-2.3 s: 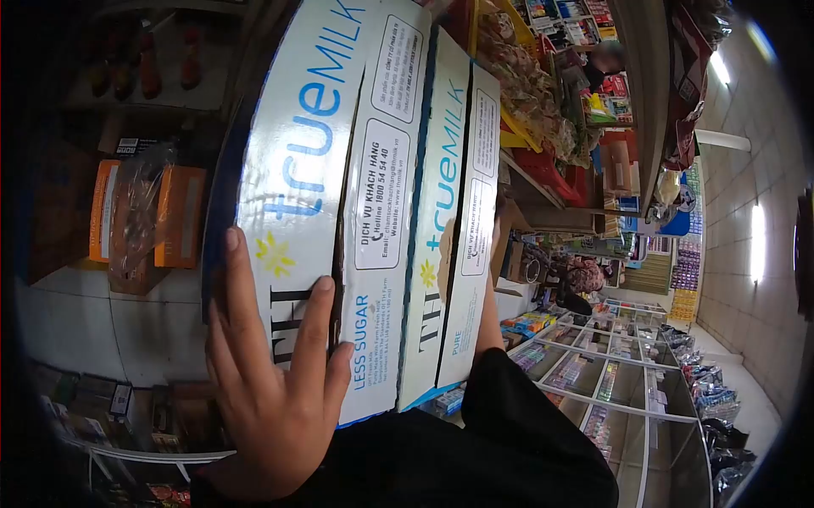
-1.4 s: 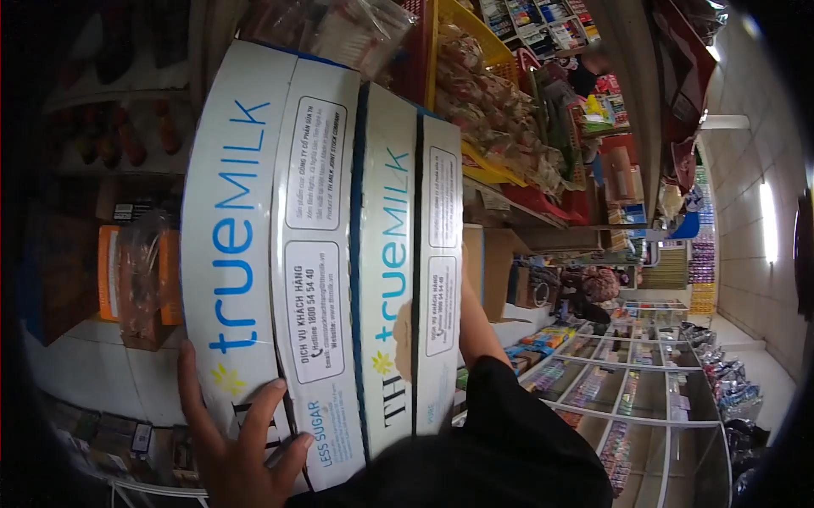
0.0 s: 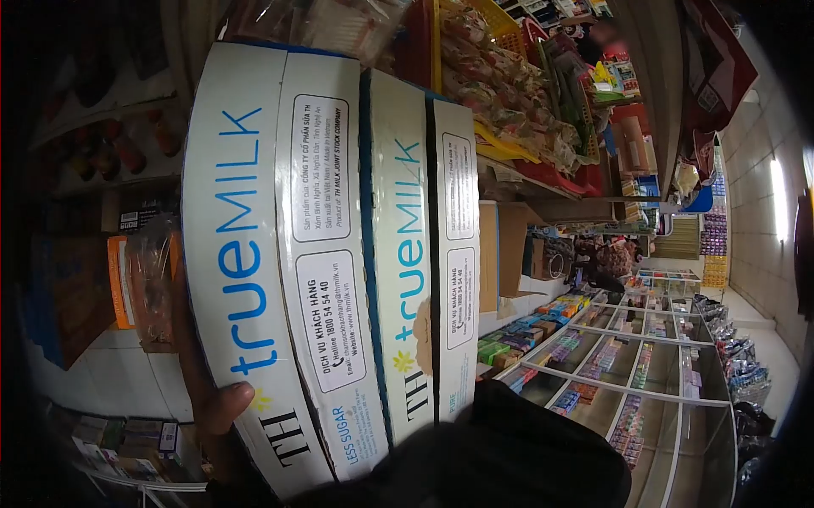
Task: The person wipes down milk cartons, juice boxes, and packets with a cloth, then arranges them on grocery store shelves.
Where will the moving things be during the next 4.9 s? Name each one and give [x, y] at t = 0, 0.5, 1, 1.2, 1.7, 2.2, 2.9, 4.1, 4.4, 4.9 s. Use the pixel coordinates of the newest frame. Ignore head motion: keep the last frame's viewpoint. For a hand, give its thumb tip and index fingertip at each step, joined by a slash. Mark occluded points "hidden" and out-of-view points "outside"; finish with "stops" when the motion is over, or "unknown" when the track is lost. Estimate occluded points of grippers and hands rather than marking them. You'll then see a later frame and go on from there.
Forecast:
brown cloth: hidden hidden hidden hidden hidden hidden [510, 231] [379, 93] [373, 426] [398, 121]
left hand: [246, 400]/[182, 259] [243, 394]/[189, 297] [243, 384]/[182, 269] [243, 385]/[181, 261] [217, 384]/[182, 272] [222, 379]/[174, 285] [383, 95]/[374, 61] [346, 19]/[314, 15] [363, 8]/[342, 14] [331, 55]/[330, 50]
right hand: [460, 296]/[441, 277] [469, 226]/[452, 211] [462, 272]/[447, 254] [440, 305]/[428, 285] [478, 220]/[468, 200] [471, 246]/[455, 226] [499, 278]/[500, 226] [374, 189]/[386, 154] [396, 471]/[360, 478] [391, 181]/[403, 104]

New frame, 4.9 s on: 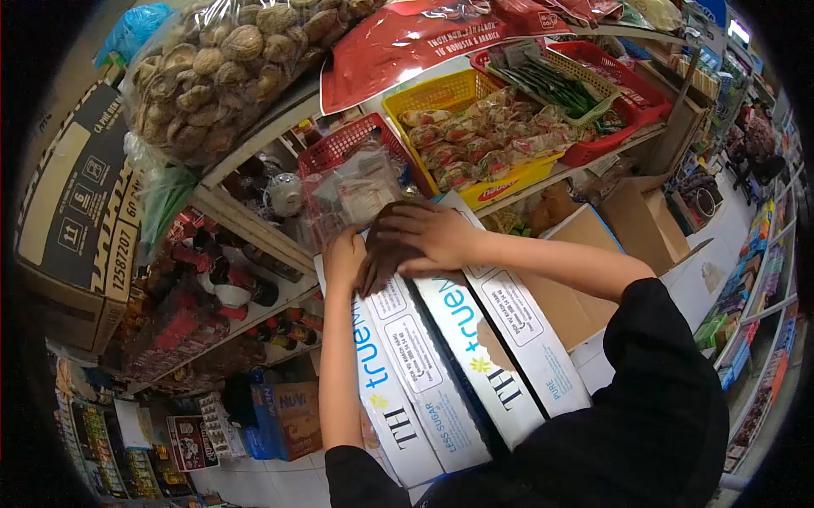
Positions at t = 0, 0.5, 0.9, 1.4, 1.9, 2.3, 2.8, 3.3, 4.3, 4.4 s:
brown cloth: [387, 248] [497, 318] [464, 266] [448, 230] [516, 335] [487, 281] [468, 232] [538, 327] [483, 234] [496, 253]
right hand: [405, 272]/[384, 239] [501, 359]/[525, 308] [462, 287]/[471, 222] [450, 247]/[456, 196] [528, 373]/[532, 304] [482, 306]/[491, 235] [461, 233]/[489, 223] [533, 368]/[559, 330] [479, 244]/[485, 221] [498, 270]/[506, 242]

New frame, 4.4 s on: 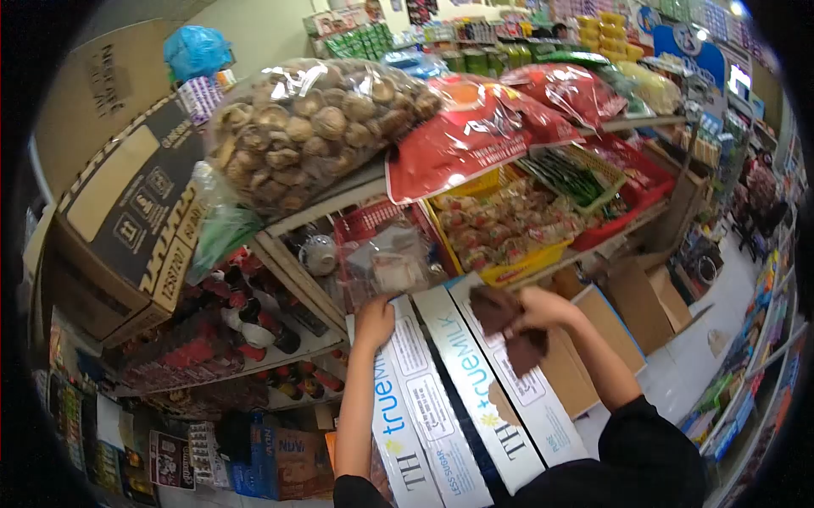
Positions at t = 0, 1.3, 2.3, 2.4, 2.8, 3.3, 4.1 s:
brown cloth: [509, 325] [538, 378] [534, 359] [536, 358] [548, 325] [518, 335] [519, 334]
clear bag of green coconut powder packets: hidden hidden [618, 86] [618, 86] [618, 86] [618, 86] [608, 67]
green coconut powder packet: hidden [576, 59] [576, 59] [576, 59] [576, 59] [576, 59] [616, 43]
left hand: [388, 305]/[393, 295] [388, 306]/[391, 295] [385, 307]/[389, 297] [385, 307]/[388, 297] [534, 366]/[547, 318] [502, 323]/[511, 297] [506, 325]/[516, 298]
right hand: [509, 339]/[517, 317] [542, 394]/[541, 368] [533, 379]/[526, 339] [535, 377]/[528, 340] [562, 344]/[550, 302] [639, 79]/[609, 38] [633, 73]/[638, 75]

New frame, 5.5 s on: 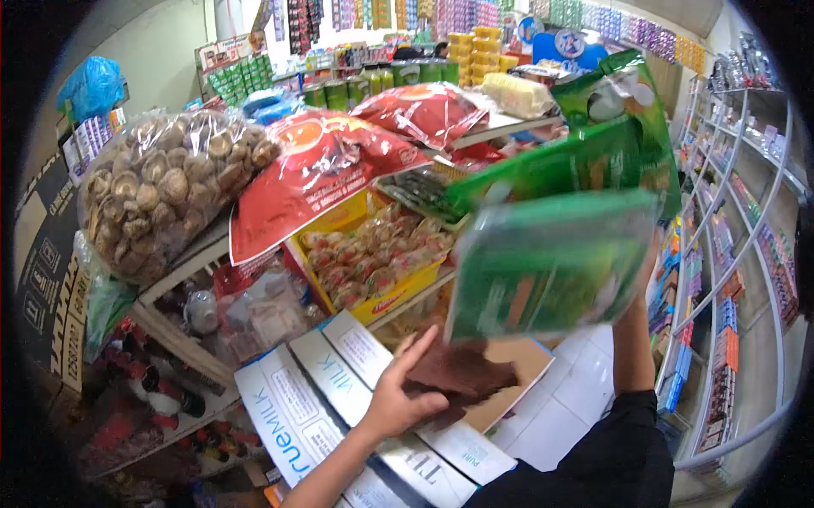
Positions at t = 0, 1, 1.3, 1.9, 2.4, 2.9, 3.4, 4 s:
brown cloth: [460, 372] outside outside outside hidden hidden hidden [345, 357]
clear bag of green coconut powder packets: [549, 267] [327, 450] [306, 456] [306, 456] [322, 451] [319, 452] [329, 475] [351, 456]
green coconut powder packet: [623, 108] [402, 282] [368, 395] [382, 361] [407, 362] [361, 319] [302, 356] [256, 351]
green coconut powder packet: [547, 171] [361, 372] [361, 372] [361, 372] [367, 387] [309, 329] [238, 330] [274, 376]
left hand: [444, 397]/[431, 347] [260, 464]/[257, 463] outside unknown
right hand: [624, 220]/[621, 210] [445, 317]/[438, 313] [422, 375]/[393, 371] [405, 358]/[403, 325] [432, 352]/[423, 338] [403, 325]/[401, 281] [343, 414]/[311, 392] [335, 471]/[315, 445]

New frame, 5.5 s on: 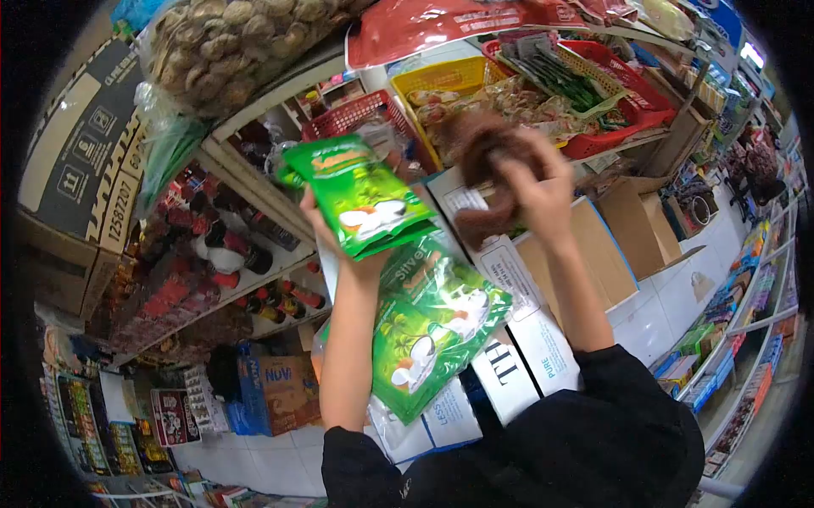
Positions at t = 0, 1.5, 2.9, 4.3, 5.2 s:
brown cloth: [490, 171] [452, 281] [428, 214] [411, 274] [411, 302]
green coconut powder packet: [356, 193] [397, 198] [373, 193] [405, 189] [385, 202]
green coconut powder packet: [382, 239] hidden [509, 262] stops
left hand: [308, 185]/[366, 146] [345, 197]/[385, 175] [323, 230]/[369, 180] [341, 205]/[399, 185] [321, 205]/[363, 180]
right hand: [498, 166]/[498, 141] [399, 320]/[404, 211] [424, 261]/[405, 195] [427, 305]/[396, 275] [431, 323]/[402, 311]

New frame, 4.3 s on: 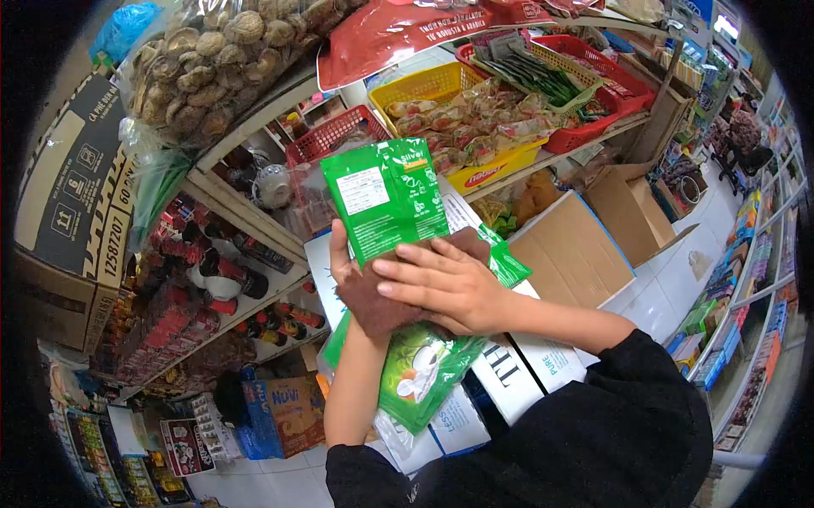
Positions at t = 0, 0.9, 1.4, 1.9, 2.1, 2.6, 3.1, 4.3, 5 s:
brown cloth: [401, 286] [404, 313] [411, 313] [438, 245] [355, 205] [401, 305] [528, 312] [628, 201] [602, 159]
green coconut powder packet: [387, 203] [369, 218] [359, 216] [350, 213] [382, 263] [384, 219] [432, 229] [622, 149] [583, 116]
left hand: [326, 225]/[380, 200] [307, 227]/[345, 198] [297, 228]/[329, 197] [311, 228]/[349, 185] [333, 229]/[369, 194] [339, 249]/[383, 212] [375, 256]/[421, 201] [458, 264]/[453, 266] outside
right hand: [420, 315]/[386, 289] [427, 332]/[395, 323] [429, 326]/[404, 325] [441, 208]/[408, 199] [357, 240]/[329, 196] [447, 304]/[415, 289] [496, 291]/[479, 269] [642, 145]/[638, 154] [592, 121]/[603, 121]

